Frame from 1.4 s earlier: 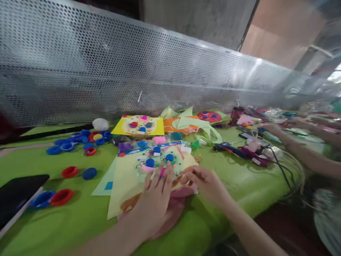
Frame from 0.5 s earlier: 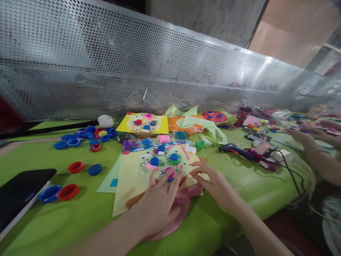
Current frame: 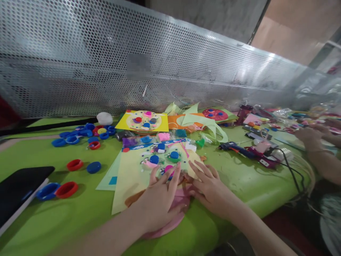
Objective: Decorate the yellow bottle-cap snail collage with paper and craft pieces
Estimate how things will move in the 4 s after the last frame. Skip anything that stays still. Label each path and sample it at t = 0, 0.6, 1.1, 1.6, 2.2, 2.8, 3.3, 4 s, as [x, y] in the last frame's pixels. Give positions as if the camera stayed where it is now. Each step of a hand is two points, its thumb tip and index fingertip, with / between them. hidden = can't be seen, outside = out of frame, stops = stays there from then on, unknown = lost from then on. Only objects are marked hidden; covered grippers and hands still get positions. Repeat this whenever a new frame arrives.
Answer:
left hand: [183, 202]/[181, 166] [179, 200]/[184, 164] [184, 201]/[185, 168] [182, 201]/[185, 168] [184, 201]/[185, 167] [165, 170]/[169, 149] [193, 204]/[193, 162] [183, 218]/[184, 171]
right hand: [192, 189]/[186, 177] [192, 200]/[186, 173] [202, 195]/[204, 163] [192, 201]/[196, 164] [202, 195]/[208, 164] [188, 215]/[194, 173] [197, 188]/[207, 160] [198, 183]/[208, 158]

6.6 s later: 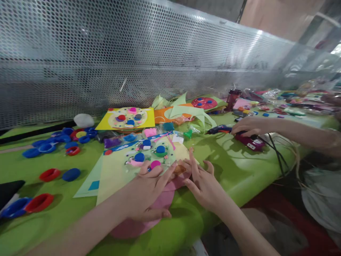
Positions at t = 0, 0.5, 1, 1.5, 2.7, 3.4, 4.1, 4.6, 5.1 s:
left hand: [175, 218]/[175, 163] [159, 218]/[160, 167] [166, 226]/[168, 170] [173, 224]/[173, 166] [156, 236]/[164, 177] unknown

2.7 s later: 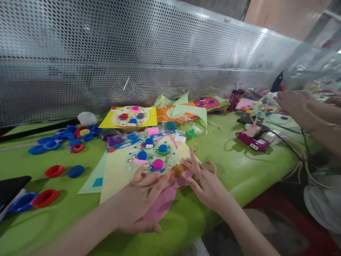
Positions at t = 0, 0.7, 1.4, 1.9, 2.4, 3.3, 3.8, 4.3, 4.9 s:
small lump of brown clay: [194, 149] [194, 149] [194, 149] [194, 149] [194, 149] [187, 152] [184, 154] [145, 150] hidden
right hand: [187, 175]/[189, 150] [185, 175]/[191, 149] [186, 175]/[190, 149] [188, 174]/[186, 151] [187, 174]/[190, 149] [190, 145]/[188, 136] [178, 156]/[176, 147] [142, 161]/[137, 145] [136, 174]/[145, 179]

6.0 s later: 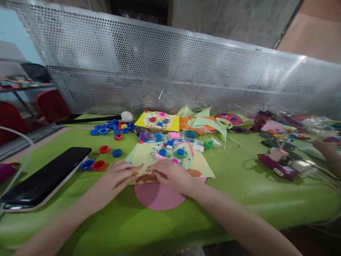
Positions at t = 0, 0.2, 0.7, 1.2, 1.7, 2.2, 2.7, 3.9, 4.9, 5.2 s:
small lump of brown clay: [135, 173] [139, 169] [158, 162] hidden hidden hidden [160, 174] hidden hidden hidden
left hand: [135, 175]/[141, 170] [142, 170]/[150, 163] [155, 163]/[159, 161] [139, 151]/[139, 151] [140, 173]/[139, 170] [134, 187]/[141, 165] [121, 194]/[132, 167] [124, 220]/[132, 167] [120, 224]/[133, 171] [113, 224]/[125, 168]
right hand: [154, 172]/[145, 173] [155, 172]/[148, 175] [154, 168]/[152, 176] [182, 147]/[181, 157] [201, 126]/[199, 127] [161, 164]/[156, 159] [156, 178]/[150, 172] [158, 183]/[149, 176] [140, 195]/[140, 171] [141, 194]/[139, 170]

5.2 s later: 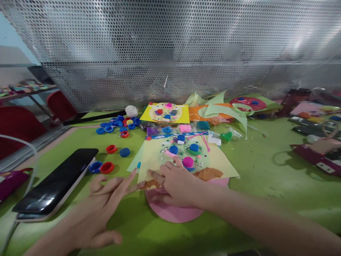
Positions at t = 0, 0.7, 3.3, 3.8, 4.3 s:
left hand: [125, 241]/[133, 174] [122, 229]/[116, 172] [91, 160]/[61, 162] unknown

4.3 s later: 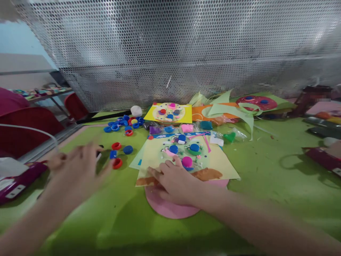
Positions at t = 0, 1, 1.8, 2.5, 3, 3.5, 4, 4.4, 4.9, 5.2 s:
right hand: [151, 189]/[150, 169] [153, 188]/[151, 171] [152, 190]/[151, 170] [152, 190]/[151, 170] [151, 190]/[149, 169] [148, 193]/[143, 173] [150, 195]/[139, 178] [140, 207]/[135, 185] [144, 208]/[137, 184] [148, 201]/[139, 177]

